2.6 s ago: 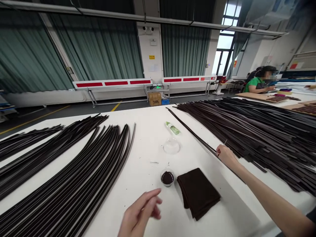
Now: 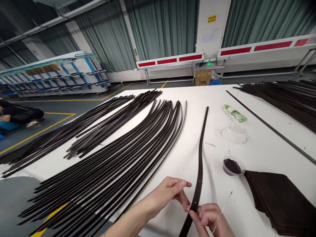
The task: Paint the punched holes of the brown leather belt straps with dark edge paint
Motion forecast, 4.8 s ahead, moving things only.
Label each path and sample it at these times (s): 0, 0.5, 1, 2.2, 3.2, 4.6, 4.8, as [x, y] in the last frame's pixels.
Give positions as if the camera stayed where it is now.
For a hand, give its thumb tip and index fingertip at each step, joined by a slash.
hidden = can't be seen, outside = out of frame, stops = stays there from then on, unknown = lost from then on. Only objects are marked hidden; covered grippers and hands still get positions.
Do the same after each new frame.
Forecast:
dark brown leather belt strap: [199, 181] [202, 157] [204, 153] [209, 155] stops
thin metal paint applicator: hidden hidden [270, 166] [242, 157] [244, 155] [242, 155] [244, 161]
left hand: [187, 182]/[193, 199] [200, 160]/[207, 161] [206, 158]/[208, 160] [210, 168]/[212, 168] stops

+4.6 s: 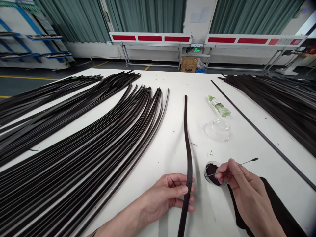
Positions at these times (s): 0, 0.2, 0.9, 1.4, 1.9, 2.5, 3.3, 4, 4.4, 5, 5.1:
dark brown leather belt strap: [190, 165] [190, 167] [191, 168] [192, 169] [192, 169] [193, 173] [193, 168] [193, 167] [194, 169] stops
thin metal paint applicator: [231, 168] [235, 179] [226, 194] [225, 195] [225, 196] [218, 171] [235, 170] [251, 171] [240, 190] [231, 198] [230, 199]
right hand: [232, 167]/[221, 174] [227, 178]/[217, 185] [216, 191]/[207, 194] [212, 191]/[203, 194] [212, 191]/[202, 194] [203, 167]/[207, 166] [227, 169]/[226, 179] [241, 168]/[232, 178] [228, 185]/[215, 190] [216, 193]/[206, 195] [215, 194]/[205, 195]

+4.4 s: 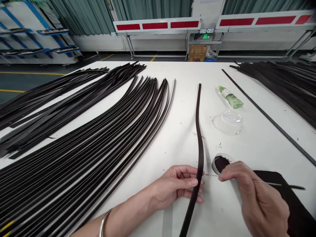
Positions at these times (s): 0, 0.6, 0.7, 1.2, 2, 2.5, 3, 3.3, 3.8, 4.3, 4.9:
thin metal paint applicator: [254, 181] [242, 188] [241, 190] [239, 193] [230, 182] [258, 160] [243, 163] [241, 163] [248, 166] [244, 187] [239, 189]
right hand: [239, 176]/[224, 180] [225, 183]/[215, 184] [225, 184]/[214, 184] [223, 185]/[213, 186] [208, 169]/[218, 170] [240, 156]/[230, 150] [234, 162]/[233, 173] [234, 162]/[232, 173] [245, 165]/[232, 172] [226, 183]/[218, 187] [222, 184]/[212, 185]

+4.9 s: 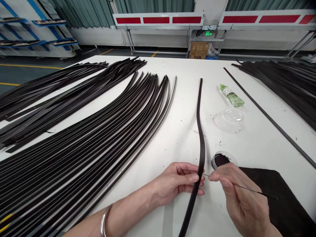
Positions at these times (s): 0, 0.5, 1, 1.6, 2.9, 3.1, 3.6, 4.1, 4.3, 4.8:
thin metal paint applicator: [239, 186] [239, 185] [238, 180] [257, 158] [255, 163] [253, 178] [242, 183] [238, 187] [239, 186] [241, 176]
right hand: [223, 181]/[213, 182] [222, 181]/[212, 181] [224, 171]/[222, 169] [240, 151]/[232, 142] [249, 161]/[234, 170] [237, 174]/[225, 181] [224, 179]/[215, 183] [221, 180]/[212, 183] [221, 180]/[213, 184] [227, 168]/[223, 167]

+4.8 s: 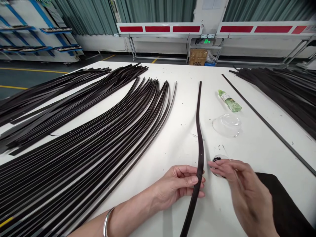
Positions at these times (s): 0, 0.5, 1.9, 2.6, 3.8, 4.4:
thin metal paint applicator: [238, 179] [236, 153] [250, 164] [243, 187] [238, 191] [231, 178]
right hand: [225, 171]/[221, 170] [226, 148]/[223, 141] [248, 162]/[234, 172] [226, 183]/[216, 184] [221, 182]/[212, 185] [209, 166]/[215, 167]

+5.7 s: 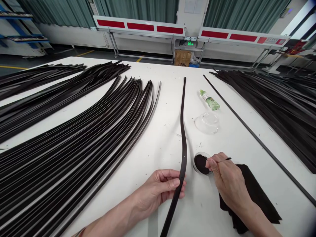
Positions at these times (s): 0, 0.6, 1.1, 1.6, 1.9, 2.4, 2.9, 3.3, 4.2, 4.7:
dark brown leather belt strap: [185, 156] [184, 156] [184, 156] [184, 157] [183, 156] [183, 157] [184, 157] [184, 157] [183, 158] [192, 155]
thin metal paint applicator: [217, 163] [226, 160] [219, 159] [214, 161] [233, 159] [222, 185] [218, 188] [215, 193] [237, 191] [217, 170]
left hand: [182, 181]/[184, 179] [181, 182]/[182, 179] [181, 182]/[181, 178] [181, 182]/[181, 178] [182, 182]/[182, 178] [182, 184]/[184, 180] [182, 184]/[184, 180] [182, 185]/[183, 179] [181, 183]/[182, 179] [184, 188]/[189, 185]
right hand: [210, 161]/[209, 170] [224, 156]/[215, 165] [213, 159]/[211, 168] [208, 160]/[209, 170] [226, 155]/[218, 166] [212, 180]/[199, 187] [205, 184]/[195, 189] [202, 186]/[192, 192] [215, 181]/[200, 184] [195, 161]/[204, 159]

